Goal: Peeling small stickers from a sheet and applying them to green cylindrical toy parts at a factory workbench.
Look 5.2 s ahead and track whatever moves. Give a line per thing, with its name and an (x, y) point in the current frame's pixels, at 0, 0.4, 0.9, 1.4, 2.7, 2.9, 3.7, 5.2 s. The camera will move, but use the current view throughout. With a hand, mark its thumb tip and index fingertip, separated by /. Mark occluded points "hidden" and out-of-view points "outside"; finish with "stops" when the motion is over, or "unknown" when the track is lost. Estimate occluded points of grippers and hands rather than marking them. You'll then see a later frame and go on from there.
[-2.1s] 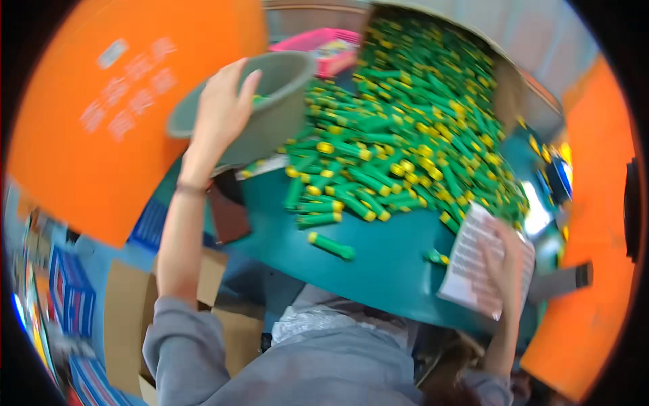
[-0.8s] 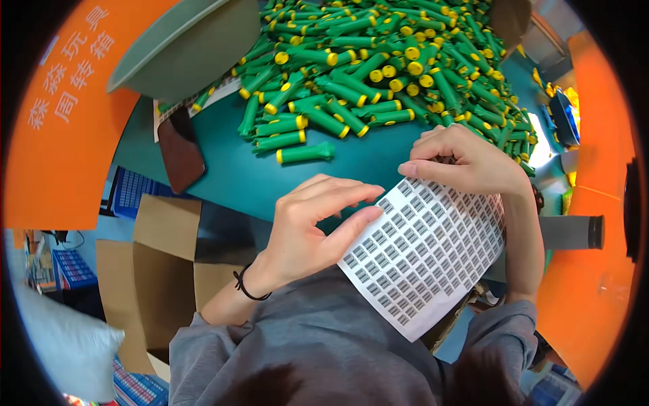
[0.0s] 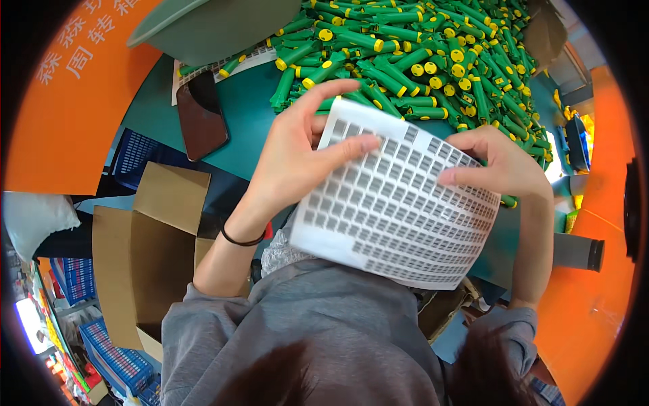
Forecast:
white barcode sticker sheet: (396, 201) (414, 185) (427, 159) (410, 193) (406, 221) (405, 215) (406, 219) (402, 224)
left hand: (374, 153)/(358, 99) (332, 178)/(333, 133) (361, 176)/(351, 105) (360, 197)/(345, 134) (378, 210)/(389, 183) (376, 214)/(387, 182) (377, 210)/(384, 191) (305, 153)/(300, 136)
right hand: (444, 177)/(437, 168) (474, 172)/(462, 154) (483, 191)/(473, 164) (476, 206)/(482, 196) (391, 237)/(413, 164) (389, 230)/(399, 158) (398, 222)/(399, 173) (361, 157)/(359, 136)

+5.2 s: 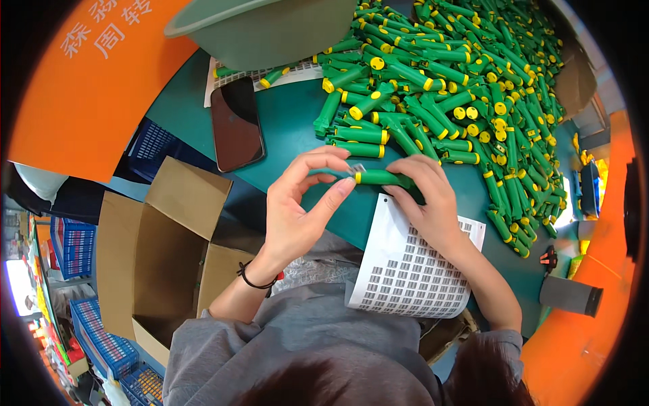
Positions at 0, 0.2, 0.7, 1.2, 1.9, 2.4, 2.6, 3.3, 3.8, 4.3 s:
green toy cylinder with yellow cap: (383, 178) (401, 202) (412, 215) (432, 208) (413, 198) (405, 204) stops
small barcode sticker: (357, 170) (380, 190) (400, 198) hidden hidden (425, 207) stops
left hand: (346, 183)/(343, 165) (368, 189)/(367, 182) (390, 199)/(390, 194) (401, 227)/(399, 178) (388, 192)/(375, 145) (413, 203)/(413, 198) (413, 203)/(411, 199) (413, 202)/(410, 197) (412, 202)/(410, 198) (414, 208)/(407, 200)
right hand: (394, 190)/(396, 170) (407, 215)/(411, 189) (413, 233)/(421, 205) (443, 212)/(432, 178) (428, 215)/(431, 189) (424, 220)/(427, 192) stops

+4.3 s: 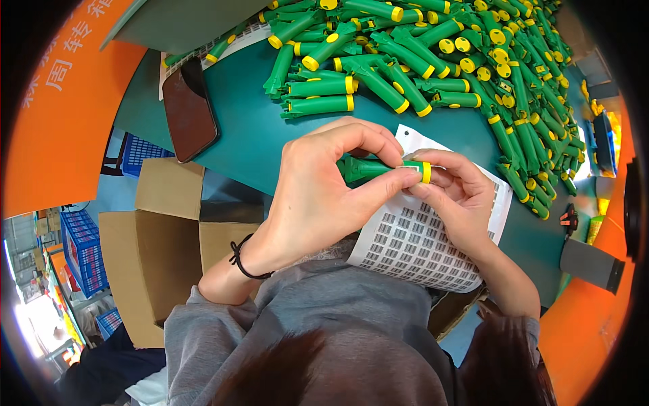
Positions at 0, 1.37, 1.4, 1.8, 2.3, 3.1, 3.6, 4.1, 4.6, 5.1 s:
white barcode sticker sheet: (424, 223) (424, 223) (424, 223) (430, 213) (433, 209) (422, 200) (417, 202) (413, 210) stops
green toy cylinder with yellow cap: (384, 171) (390, 167) (382, 146) hidden hidden hidden hidden hidden hidden hidden
green toy cylinder with yellow cap: (318, 106) (318, 106) (318, 106) (318, 106) (318, 106) (318, 106) (318, 106) (318, 106) (354, 166) (362, 178)
small barcode sticker: (413, 171) (412, 171) (408, 146) hidden hidden hidden hidden hidden hidden hidden
small barcode sticker: hidden hidden hidden hidden hidden hidden hidden (351, 181) (344, 113) (387, 183)
left hand: (401, 172)/(390, 162) (379, 178)/(388, 140) (356, 138)/(358, 97) outside (374, 242)/(382, 197) (359, 218)/(361, 198) (351, 213)/(358, 204) (343, 195)/(339, 180) (343, 183)/(318, 117) (369, 183)/(368, 173)
right hand: (417, 190)/(418, 154) (422, 182)/(423, 150) (425, 181)/(429, 143) (452, 208)/(471, 156) (453, 157)/(450, 142) (381, 236)/(383, 186) (382, 234)/(383, 186) (360, 151)/(360, 120) (392, 188)/(387, 156) (395, 201)/(394, 162)

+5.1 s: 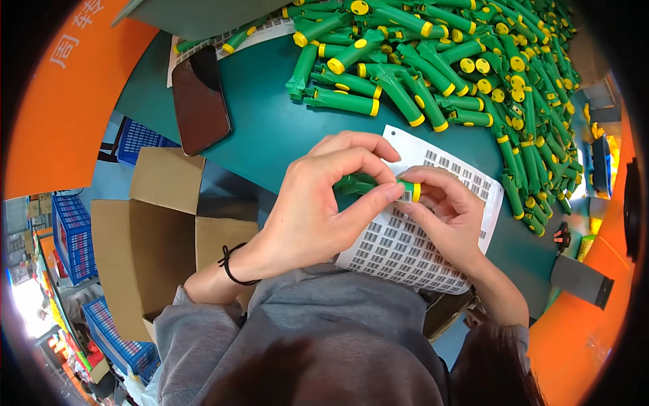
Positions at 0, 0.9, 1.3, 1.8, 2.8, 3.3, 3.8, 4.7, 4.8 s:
green toy cylinder with yellow cap: (401, 99) (401, 99) (401, 99) (401, 99) (401, 99) (401, 99) (401, 99) (397, 130) (407, 173)
small barcode sticker: hidden hidden hidden hidden hidden hidden hidden (365, 168) (386, 164)
left hand: (387, 194)/(387, 184) (389, 189)/(386, 181) (391, 194)/(386, 185) (394, 191)/(388, 176) (322, 53)/(325, 12) (366, 251)/(374, 223) (350, 244)/(370, 234) (348, 167)/(342, 158) (372, 167)/(366, 157)

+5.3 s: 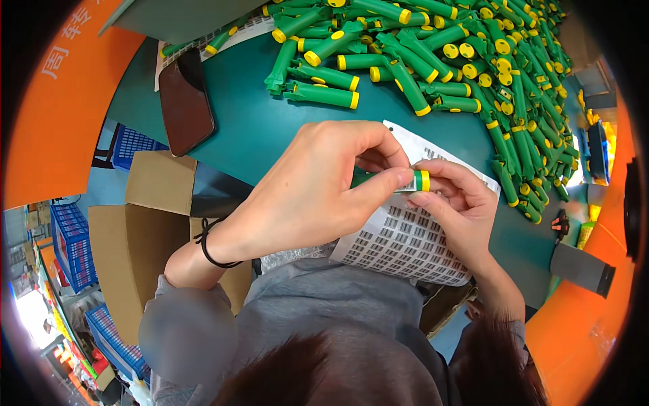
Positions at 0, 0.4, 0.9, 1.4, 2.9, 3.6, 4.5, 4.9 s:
white barcode sticker sheet: (411, 215) (411, 215) (411, 215) (411, 215) (413, 231) (412, 233) (418, 213) (418, 213)
green toy cylinder with yellow cap: (390, 180) (389, 186) (387, 187) (315, 17) hidden hidden hidden hidden
green toy cylinder with yellow cap: (410, 89) (410, 89) (410, 89) (410, 89) (410, 89) (410, 89) (398, 90) (417, 166)
small barcode sticker: hidden hidden hidden hidden hidden hidden (394, 134) (416, 148)
left hand: (400, 180)/(397, 172) (398, 181)/(396, 172) (396, 178)/(394, 166) (296, 44)/(309, 26) (391, 186)/(411, 174) (394, 181)/(404, 171) (377, 143)/(373, 130) (402, 169)/(399, 148)
right hand: (417, 199)/(420, 160) (414, 205)/(416, 168) (414, 208)/(415, 169) (440, 193)/(457, 137) (430, 177)/(425, 178) (427, 177)/(423, 177) (412, 115)/(428, 94) (422, 189)/(428, 152)

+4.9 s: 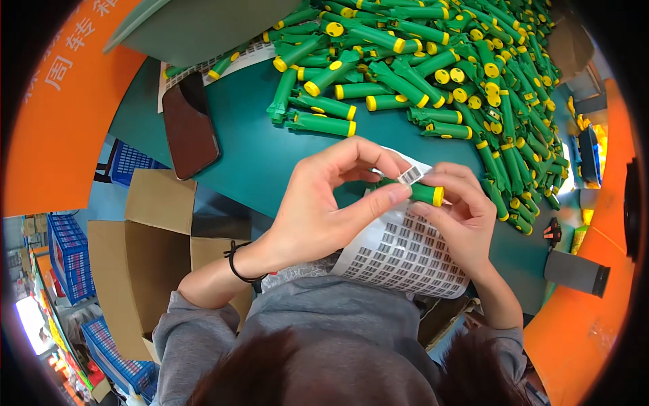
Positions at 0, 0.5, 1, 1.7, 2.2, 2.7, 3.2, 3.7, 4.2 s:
white barcode sticker sheet: (404, 235) (404, 235) (404, 235) (404, 235) (404, 235) (420, 244) (430, 252) (431, 238) (431, 238)
green toy cylinder with yellow cap: (411, 192) (410, 200) (408, 201) (403, 202) (368, 126) hidden hidden hidden hidden
green toy cylinder with yellow cap: (447, 131) (447, 131) (447, 131) (447, 131) (447, 131) (447, 131) (447, 131) (442, 136) (426, 191)
small barcode sticker: (410, 176) (429, 202) (425, 203) (421, 205) hidden hidden hidden hidden hidden
left hand: (397, 196)/(394, 176) (410, 202)/(408, 196) (406, 200)/(405, 195) (403, 201)/(400, 188) (386, 120)/(379, 126) (400, 180)/(417, 159) (398, 217)/(414, 203) (399, 185)/(400, 169) (413, 199)/(416, 165)
right hand: (415, 211)/(421, 177) (424, 221)/(426, 181) (423, 220)/(423, 183) (420, 222)/(420, 185) (435, 213)/(449, 157) (428, 217)/(432, 195) (430, 216)/(429, 210) (457, 150)/(464, 127) (438, 213)/(448, 180)

